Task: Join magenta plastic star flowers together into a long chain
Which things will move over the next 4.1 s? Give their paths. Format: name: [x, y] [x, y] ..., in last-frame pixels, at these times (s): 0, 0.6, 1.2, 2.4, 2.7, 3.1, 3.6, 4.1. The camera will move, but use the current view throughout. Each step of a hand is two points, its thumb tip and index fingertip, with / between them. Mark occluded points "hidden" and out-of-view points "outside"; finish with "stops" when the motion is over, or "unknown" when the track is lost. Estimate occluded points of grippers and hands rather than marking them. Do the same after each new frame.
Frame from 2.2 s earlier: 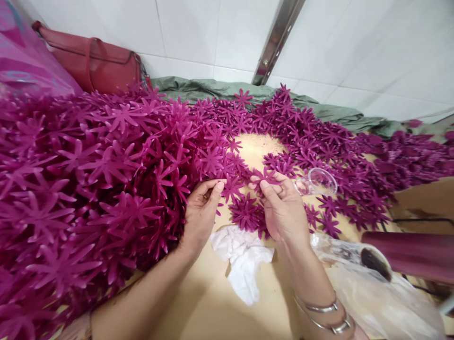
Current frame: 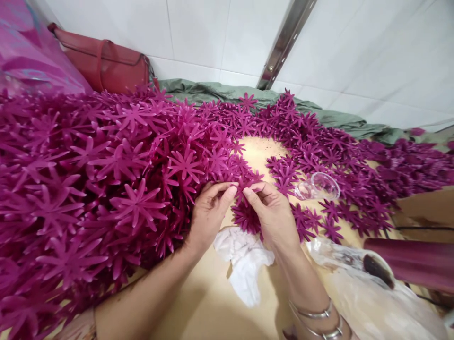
magenta plastic star flower: [240, 189] [238, 190] [240, 191] [272, 163] [179, 153] stops
right hand: [244, 189]/[246, 192] [241, 190]/[240, 188] [246, 188]/[254, 197] [280, 175]/[276, 164] [233, 167]/[230, 155] [248, 187]/[247, 182] [252, 188]/[252, 195] [250, 190]/[256, 210]

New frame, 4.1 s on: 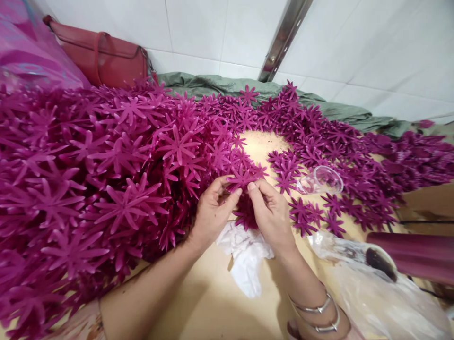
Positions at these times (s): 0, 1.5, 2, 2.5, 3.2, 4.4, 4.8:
magenta plastic star flower: [243, 179] [247, 185] [244, 184] [249, 182] [247, 180] [245, 185] [274, 175]
left hand: [244, 190]/[240, 180] [245, 190]/[248, 187] [237, 183]/[237, 186] [239, 185]/[237, 188] [238, 185]/[234, 189] [237, 184]/[237, 191] [235, 181]/[233, 186]
right hand: [251, 184]/[257, 204] [254, 184]/[249, 179] [253, 183]/[254, 178] [258, 181]/[263, 182] [258, 182]/[254, 175] [249, 188]/[258, 191] [273, 175]/[282, 174]

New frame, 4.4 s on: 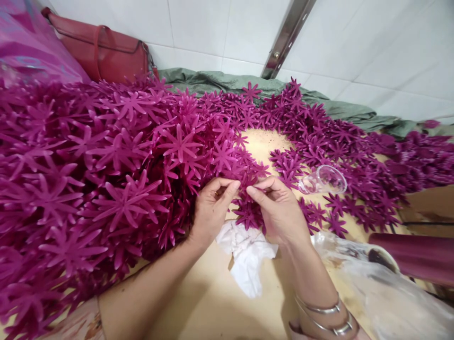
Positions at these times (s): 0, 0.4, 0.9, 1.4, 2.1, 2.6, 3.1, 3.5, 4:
magenta plastic star flower: [247, 183] [276, 173] [265, 177] [267, 181] [272, 186] [279, 173] [185, 155] stops
magenta plastic star flower: hidden hidden hidden hidden hidden hidden hidden [244, 172] [251, 180]
right hand: [251, 187]/[260, 189] [275, 173]/[285, 173] [268, 177]/[279, 177] [269, 175]/[271, 180] [285, 173]/[272, 173] [284, 171]/[278, 185] [232, 149]/[220, 137] [259, 179]/[264, 169] [250, 185]/[253, 182]

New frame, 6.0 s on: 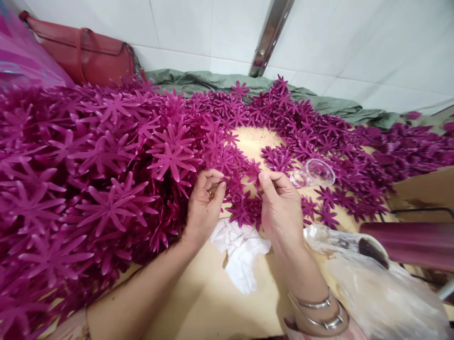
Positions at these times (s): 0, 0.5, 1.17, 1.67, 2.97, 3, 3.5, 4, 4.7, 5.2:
magenta plastic star flower: [255, 177] [250, 172] [257, 176] [177, 223] stops
magenta plastic star flower: hidden hidden hidden hidden [233, 189] [233, 189] [268, 174] [268, 176] [251, 179] [243, 184]
left hand: [226, 184]/[217, 176] [230, 187]/[234, 182] [231, 186]/[230, 179] [231, 185]/[224, 174] [234, 183]/[230, 184] [234, 183]/[229, 185] [228, 179]/[224, 183] [226, 179]/[220, 176] [234, 182]/[235, 178] [234, 184]/[232, 184]
right hand: [263, 172]/[262, 177] [246, 184]/[247, 165] [262, 175]/[260, 176] [234, 197]/[223, 175] [235, 190]/[238, 192] [235, 190]/[238, 192] [266, 173]/[271, 176] [266, 173]/[272, 176] [250, 179]/[258, 186] unknown

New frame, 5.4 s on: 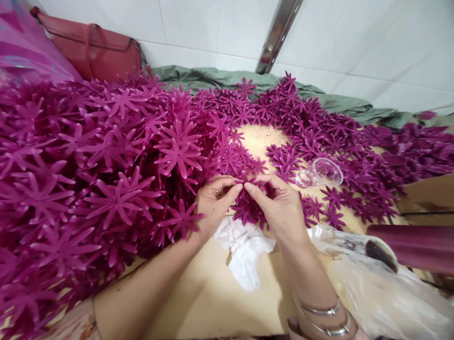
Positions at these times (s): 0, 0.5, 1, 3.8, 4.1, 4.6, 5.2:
magenta plastic star flower: [245, 183] [275, 181] [253, 190] hidden hidden hidden hidden
magenta plastic star flower: hidden hidden hidden hidden hidden [243, 171] [249, 182]
left hand: [241, 184]/[242, 183] [239, 181]/[242, 178] [253, 195]/[250, 187] [223, 167]/[226, 156] [217, 161]/[219, 151] [244, 179]/[239, 162] [248, 183]/[246, 179]
right hand: [247, 181]/[252, 178] [260, 175]/[268, 182] [246, 180]/[255, 196] [309, 243]/[300, 246] [268, 185]/[259, 183] [246, 184]/[249, 176] [256, 183]/[252, 187]

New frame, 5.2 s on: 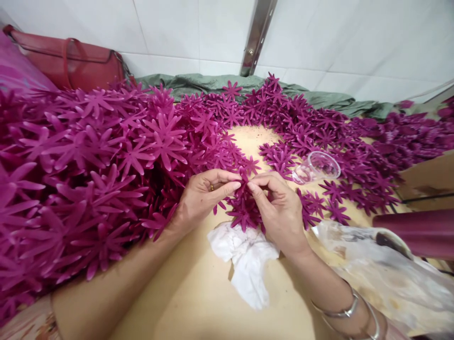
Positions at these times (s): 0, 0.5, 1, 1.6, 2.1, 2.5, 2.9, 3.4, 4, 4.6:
magenta plastic star flower: [245, 183] [272, 169] [267, 175] [275, 171] [201, 156] [123, 177] stops
magenta plastic star flower: hidden hidden hidden hidden hidden hidden [228, 173] [235, 174] [259, 163] [254, 165]
left hand: [243, 184]/[240, 180] [232, 171]/[226, 172] stops
right hand: [251, 183]/[248, 188] [269, 172]/[274, 174] [267, 172]/[270, 176] [275, 169]/[278, 183] [195, 151]/[182, 141] [166, 157]/[120, 127] [229, 174]/[233, 169] [242, 168]/[241, 174] [258, 155]/[259, 160] [254, 169]/[249, 160]

